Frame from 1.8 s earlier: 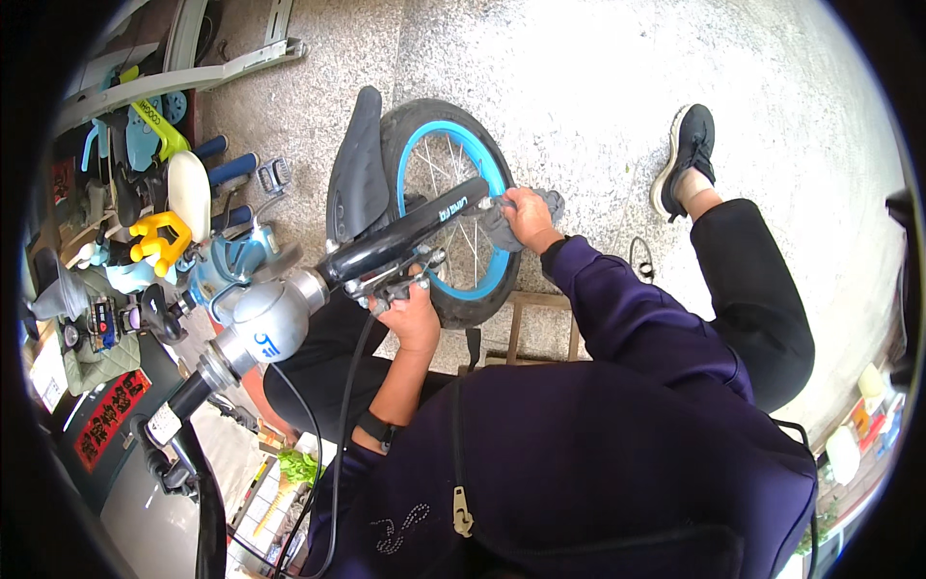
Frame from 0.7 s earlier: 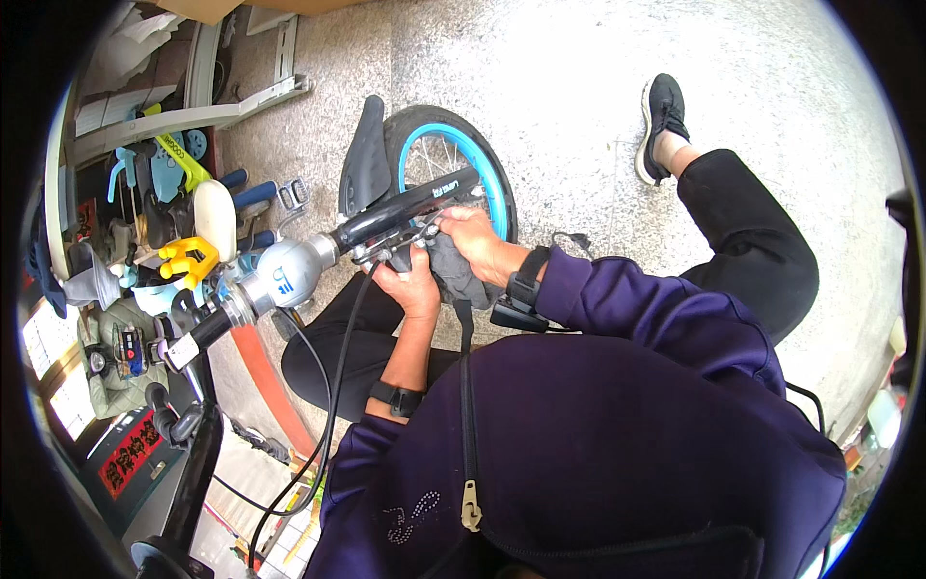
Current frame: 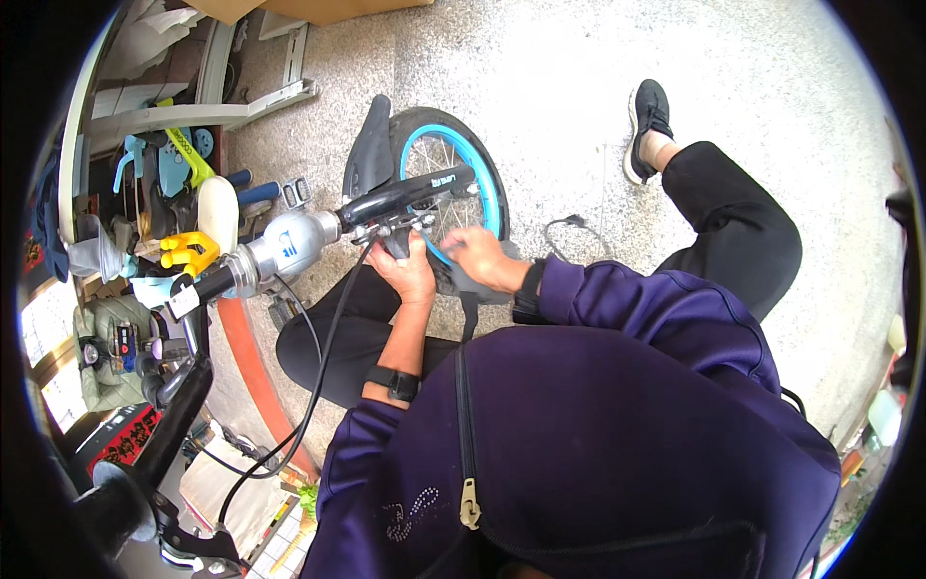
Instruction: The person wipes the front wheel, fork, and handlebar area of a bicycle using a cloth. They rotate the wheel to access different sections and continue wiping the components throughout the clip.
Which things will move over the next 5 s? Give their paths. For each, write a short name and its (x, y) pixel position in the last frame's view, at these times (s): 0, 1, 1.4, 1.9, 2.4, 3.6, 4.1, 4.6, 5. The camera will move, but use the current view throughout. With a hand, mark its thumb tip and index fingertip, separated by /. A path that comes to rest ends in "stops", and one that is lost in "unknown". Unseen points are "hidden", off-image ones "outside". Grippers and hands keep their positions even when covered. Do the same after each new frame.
gray cloth: (475, 284) (464, 241) (460, 232) (463, 202) (452, 203) (481, 266) (511, 240) (518, 254) (516, 197)
child's bicycle with blue-rimmed front wheel: (394, 200) (391, 200) (390, 192) (388, 141) (389, 147) (401, 171) stops
left hand: (416, 232)/(381, 224) (429, 244)/(391, 237) (431, 239)/(391, 234) (444, 215)/(399, 208) (433, 210)/(392, 206) (446, 246)/(408, 229) (448, 245)/(409, 224) (446, 238)/(407, 219) (460, 234)/(407, 202)
right hand: (455, 253)/(449, 249) (452, 211)/(452, 211) (450, 202)/(450, 201) (455, 177)/(452, 168) (442, 173)/(443, 164) (471, 238)/(454, 228) (503, 217)/(495, 210) (506, 231)/(499, 231) (530, 165)/(512, 153)

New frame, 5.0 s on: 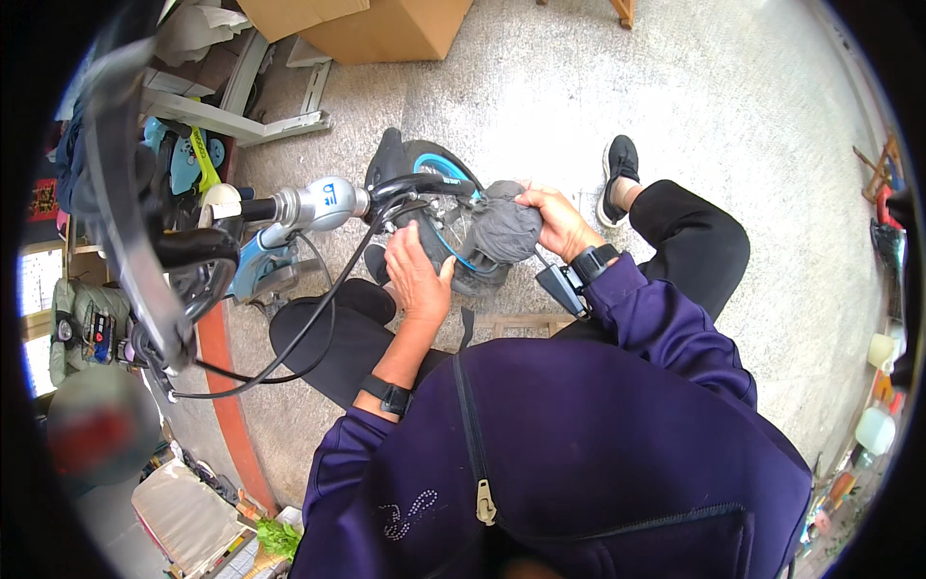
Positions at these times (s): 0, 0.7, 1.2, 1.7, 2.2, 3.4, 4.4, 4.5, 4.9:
gray cloth: (503, 227) (477, 219) (475, 246) (471, 266) (463, 264) (464, 255) (481, 238) (485, 225) (463, 256)
left hand: (452, 259)/(411, 221) (459, 247)/(453, 230) (426, 265)/(417, 242) (411, 227)/(385, 219) (407, 229)/(389, 219) (338, 210)/(343, 189) (440, 233)/(402, 225) (440, 234)/(405, 222) (431, 237)/(402, 225)
right hand: (517, 200)/(503, 190) (501, 204)/(500, 175) (470, 248)/(465, 226) (457, 252)/(460, 237) (454, 239)/(453, 240) (452, 245)/(451, 233) (485, 241)/(491, 222) (479, 229)/(494, 211) (462, 256)/(459, 235)

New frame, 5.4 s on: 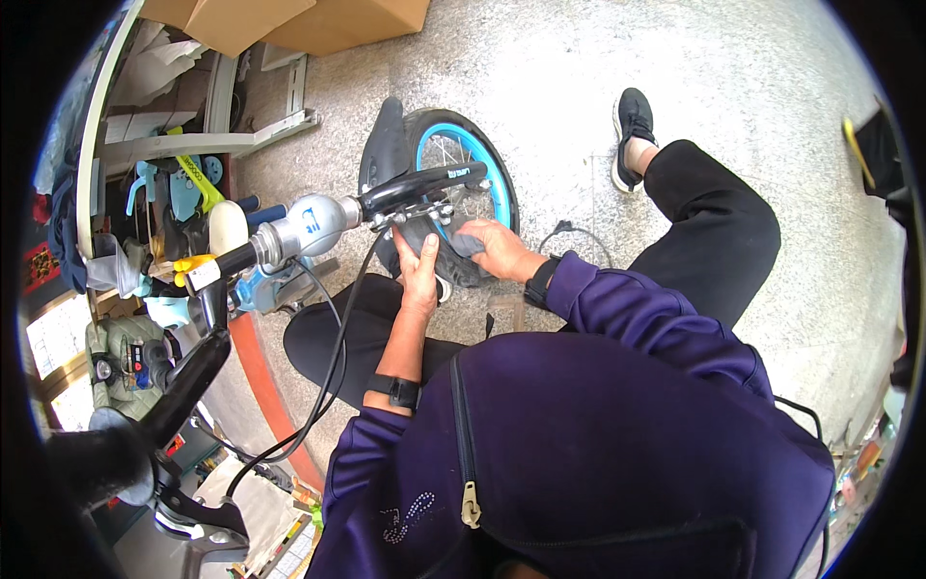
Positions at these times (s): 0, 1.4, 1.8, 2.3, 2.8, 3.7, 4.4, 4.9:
gray cloth: (467, 245) (496, 242) (506, 234) (470, 253) (479, 237) (474, 257) (480, 244) (472, 253)
right hand: (473, 250)/(458, 235) (508, 253)/(491, 239) (500, 258)/(495, 249) (460, 245)/(453, 242) (482, 248)/(470, 234) (474, 266)/(465, 248) (468, 226)/(460, 215) (457, 230)/(456, 222)

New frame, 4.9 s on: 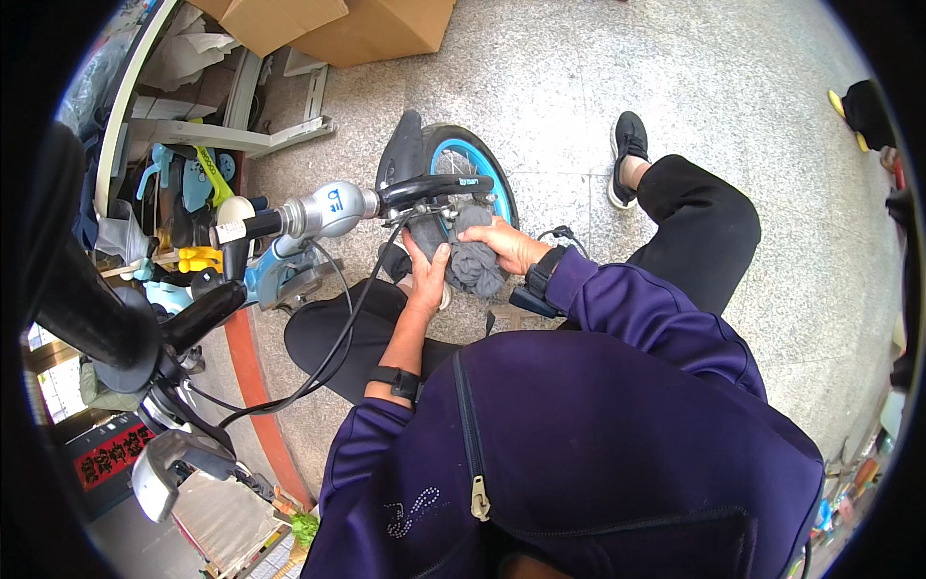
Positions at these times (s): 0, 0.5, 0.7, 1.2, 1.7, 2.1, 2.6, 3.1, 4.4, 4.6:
gray cloth: (473, 258) (481, 269) (488, 259) (475, 269) (473, 268) (507, 269) (501, 264) (486, 247) (470, 239) (472, 243)
left hand: (448, 244)/(403, 224) (446, 245)/(403, 225) (446, 245)/(402, 225) (445, 245)/(402, 224) (446, 246)/(404, 226) (444, 244)/(402, 225) (444, 246)/(405, 227) (447, 254)/(405, 233) (457, 260)/(415, 239) (456, 270)/(412, 247)
right hand: (461, 234)/(460, 228) (493, 278)/(478, 253) (487, 265)/(477, 245) (486, 275)/(475, 261) (468, 266)/(460, 254) (514, 281)/(511, 269) (511, 276)/(505, 265) (474, 221)/(479, 220) (460, 213)/(465, 209) (460, 221)/(464, 214)

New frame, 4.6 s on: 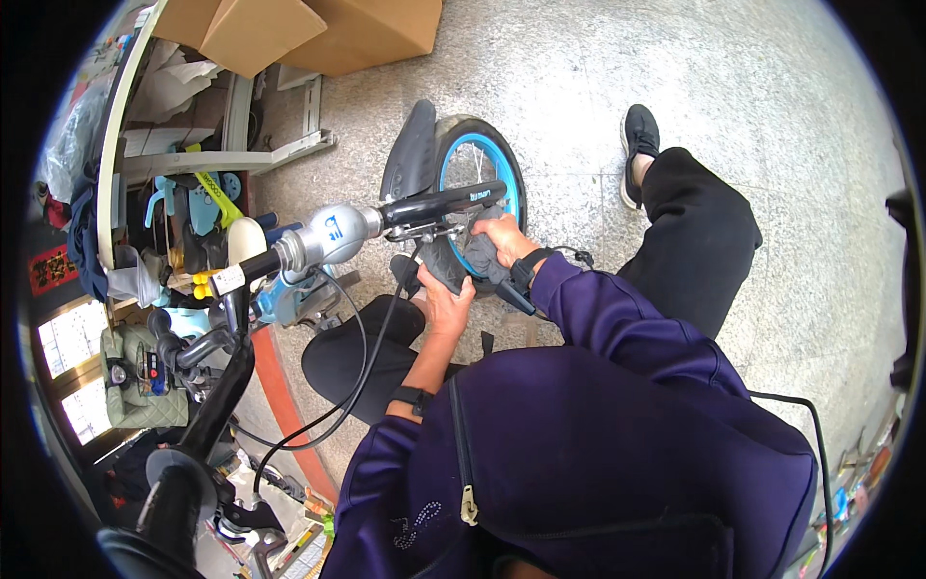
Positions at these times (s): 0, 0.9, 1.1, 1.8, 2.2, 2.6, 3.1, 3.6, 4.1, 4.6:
gray cloth: (483, 249) (488, 251) (489, 250) (475, 261) (469, 272) (476, 276) (473, 279) (523, 280) (502, 293) (507, 276)
child's bicycle with blue-rimmed front wheel: (425, 207) (422, 218) (419, 214) (415, 199) (414, 212) (416, 214) (420, 226) (421, 229) (424, 239) (426, 235)
left hand: (469, 280)/(423, 259) (468, 273)/(428, 260) (460, 263)/(427, 249) (469, 288)/(421, 269) (468, 301)/(429, 277) (452, 281)/(414, 262) (451, 290)/(413, 267) stops
right hand: (470, 229)/(474, 220) (478, 245)/(485, 230) (478, 238)/(482, 225) (462, 249)/(458, 238) (486, 295)/(467, 275) (483, 296)/(470, 276) (480, 302)/(462, 282) (516, 280)/(515, 275) (491, 314)/(485, 283) (511, 297)/(501, 276)

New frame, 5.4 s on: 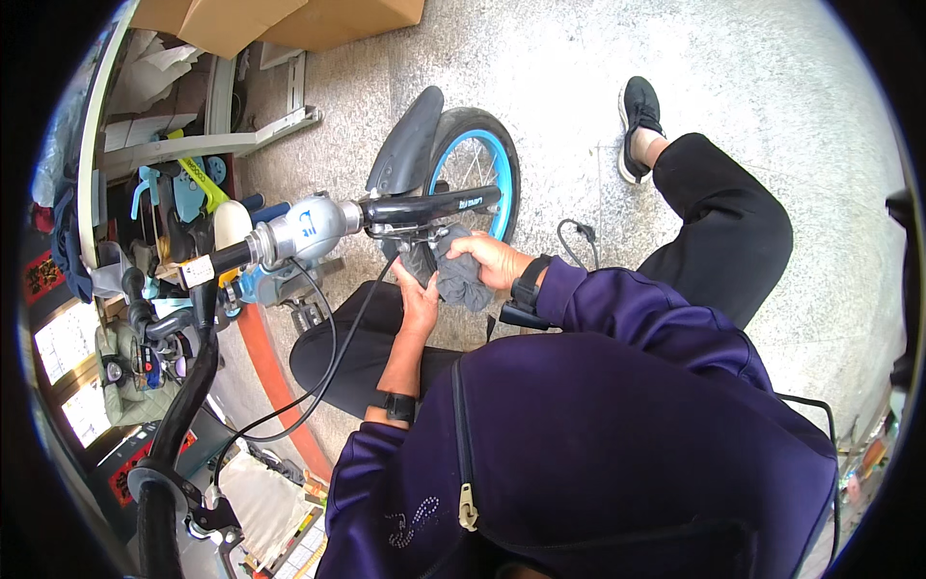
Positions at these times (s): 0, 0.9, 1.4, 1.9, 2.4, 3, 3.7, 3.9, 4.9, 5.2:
gray cloth: (459, 272) (495, 197) (485, 136) (466, 99) (455, 100) (492, 129) (498, 134) (513, 172) (421, 165) (498, 192)
child's bicycle with blue-rimmed front wheel: (414, 210) (410, 203) (416, 215) (419, 219) (416, 217) (415, 230) (412, 242) (410, 231) (379, 157) (403, 155)
left hand: (436, 272)/(398, 248) (440, 268)/(399, 244) (442, 276)/(404, 249) (445, 280)/(403, 254) (445, 275)/(402, 252) (444, 283)/(406, 262) (443, 291)/(401, 268) (443, 281)/(399, 258) (392, 193)/(427, 170) (401, 184)/(443, 161)
right hand: (448, 253)/(442, 247) (496, 184)/(489, 168) (481, 130)/(481, 113) (456, 114)/(456, 103) (450, 107)/(452, 96) (478, 113)/(481, 112) (481, 114)/(484, 118) (507, 147)/(511, 151) (443, 212)/(419, 188) (530, 224)/(494, 209)

